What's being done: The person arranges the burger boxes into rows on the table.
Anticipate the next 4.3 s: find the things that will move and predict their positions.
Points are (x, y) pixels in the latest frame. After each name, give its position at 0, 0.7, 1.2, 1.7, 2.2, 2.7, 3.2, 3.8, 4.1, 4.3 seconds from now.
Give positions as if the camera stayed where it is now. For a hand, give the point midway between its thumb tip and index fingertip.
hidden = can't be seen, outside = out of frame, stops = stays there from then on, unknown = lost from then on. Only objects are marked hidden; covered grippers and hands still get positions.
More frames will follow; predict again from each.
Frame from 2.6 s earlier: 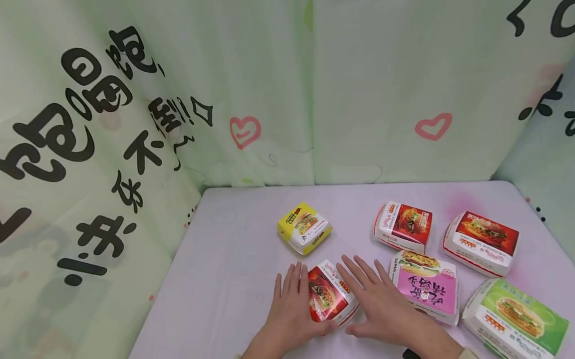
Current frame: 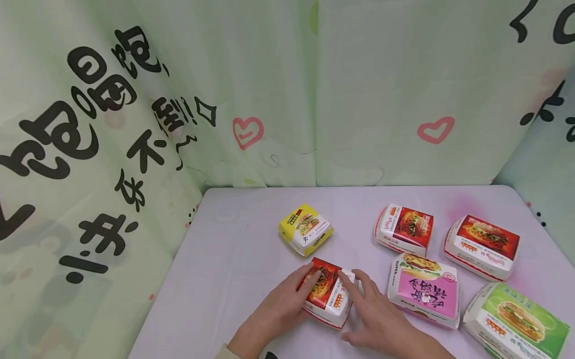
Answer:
red and white burger box: (328, 292) (326, 290) (324, 288) (322, 293) (320, 296) (318, 296) (312, 293) stops
right hand: (344, 300) (344, 293) (343, 295) (335, 296) (332, 296) (330, 296) (324, 295) stops

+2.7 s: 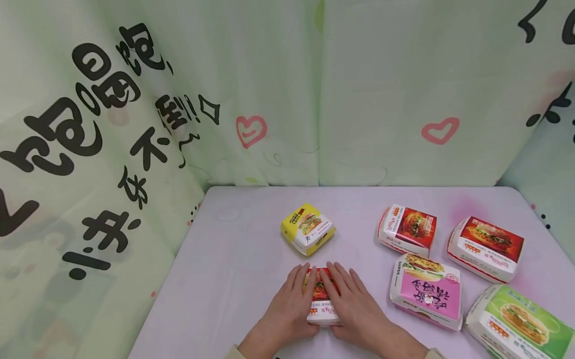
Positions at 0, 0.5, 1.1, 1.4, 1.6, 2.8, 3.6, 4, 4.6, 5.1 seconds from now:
right hand: (332, 295) (326, 294) (325, 296) (323, 294) (324, 295) (327, 295) (355, 286) (384, 278) (425, 277) (433, 286)

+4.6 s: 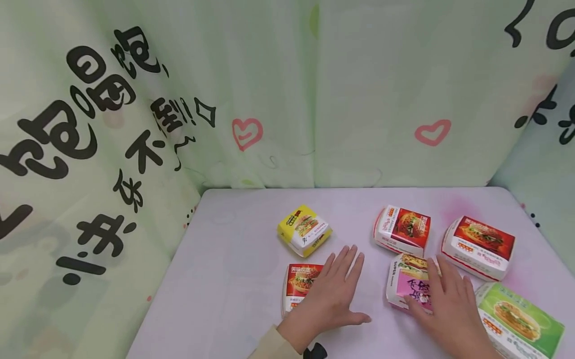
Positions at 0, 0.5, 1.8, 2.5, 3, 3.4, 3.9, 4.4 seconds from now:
pink burger box: (420, 288) (420, 288) (422, 289) (408, 290) (403, 293) stops
left hand: (373, 283) (399, 286) (417, 284) (408, 282) (402, 285) (399, 292) (407, 290) (405, 293)
right hand: (420, 276) (428, 285) (434, 289) (419, 291) (413, 298) (415, 302) (419, 300) (414, 296)

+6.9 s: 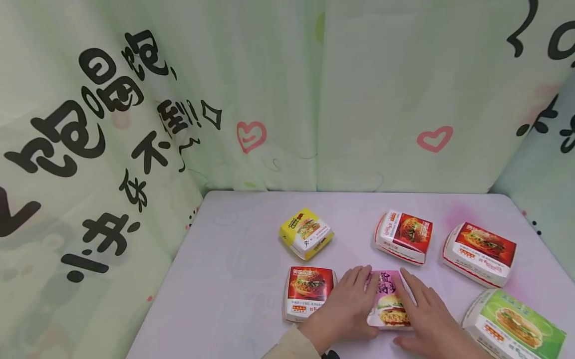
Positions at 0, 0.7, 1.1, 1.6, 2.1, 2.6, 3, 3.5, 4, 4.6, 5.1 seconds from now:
pink burger box: (385, 299) (372, 300) (368, 301) (365, 305) stops
left hand: (386, 299) (372, 298) (367, 298) (365, 303) (366, 303) unknown
right hand: (397, 304) (381, 299) (379, 300) (371, 305) (370, 307) (371, 308) (371, 308) (383, 308) (413, 301) (461, 303) (501, 314)

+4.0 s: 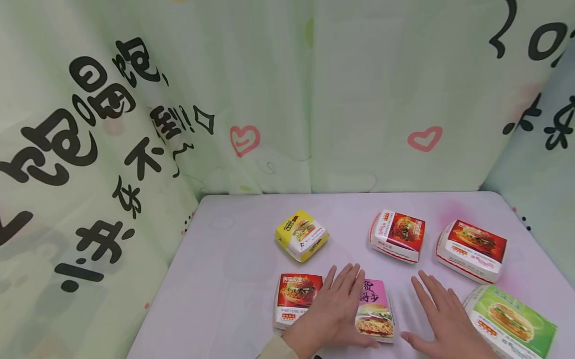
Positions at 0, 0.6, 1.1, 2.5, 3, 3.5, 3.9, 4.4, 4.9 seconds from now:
green burger box: (508, 325) (508, 325) (508, 325) (508, 330) (493, 326) (470, 320) (458, 316) (445, 312) (434, 313)
left hand: (378, 302) (402, 300) (438, 308) (497, 325) (488, 316) (466, 312) (455, 309) (442, 309) (436, 313)
right hand: (408, 299) (455, 300) (494, 310) (505, 336) (492, 326) (474, 319) (469, 315) (457, 312) (444, 314)

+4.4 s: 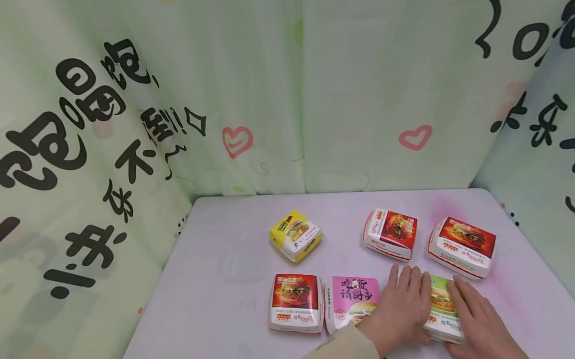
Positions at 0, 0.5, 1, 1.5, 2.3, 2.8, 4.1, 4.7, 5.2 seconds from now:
green burger box: (437, 308) (426, 309) (420, 312) stops
left hand: (434, 304) (429, 309) (425, 313) (430, 313) (425, 315) (406, 299) (354, 270) (329, 259) (314, 252)
right hand: (448, 308) (436, 310) (430, 314) (427, 315) (431, 303) (430, 295) (401, 274) (377, 261) (354, 254)

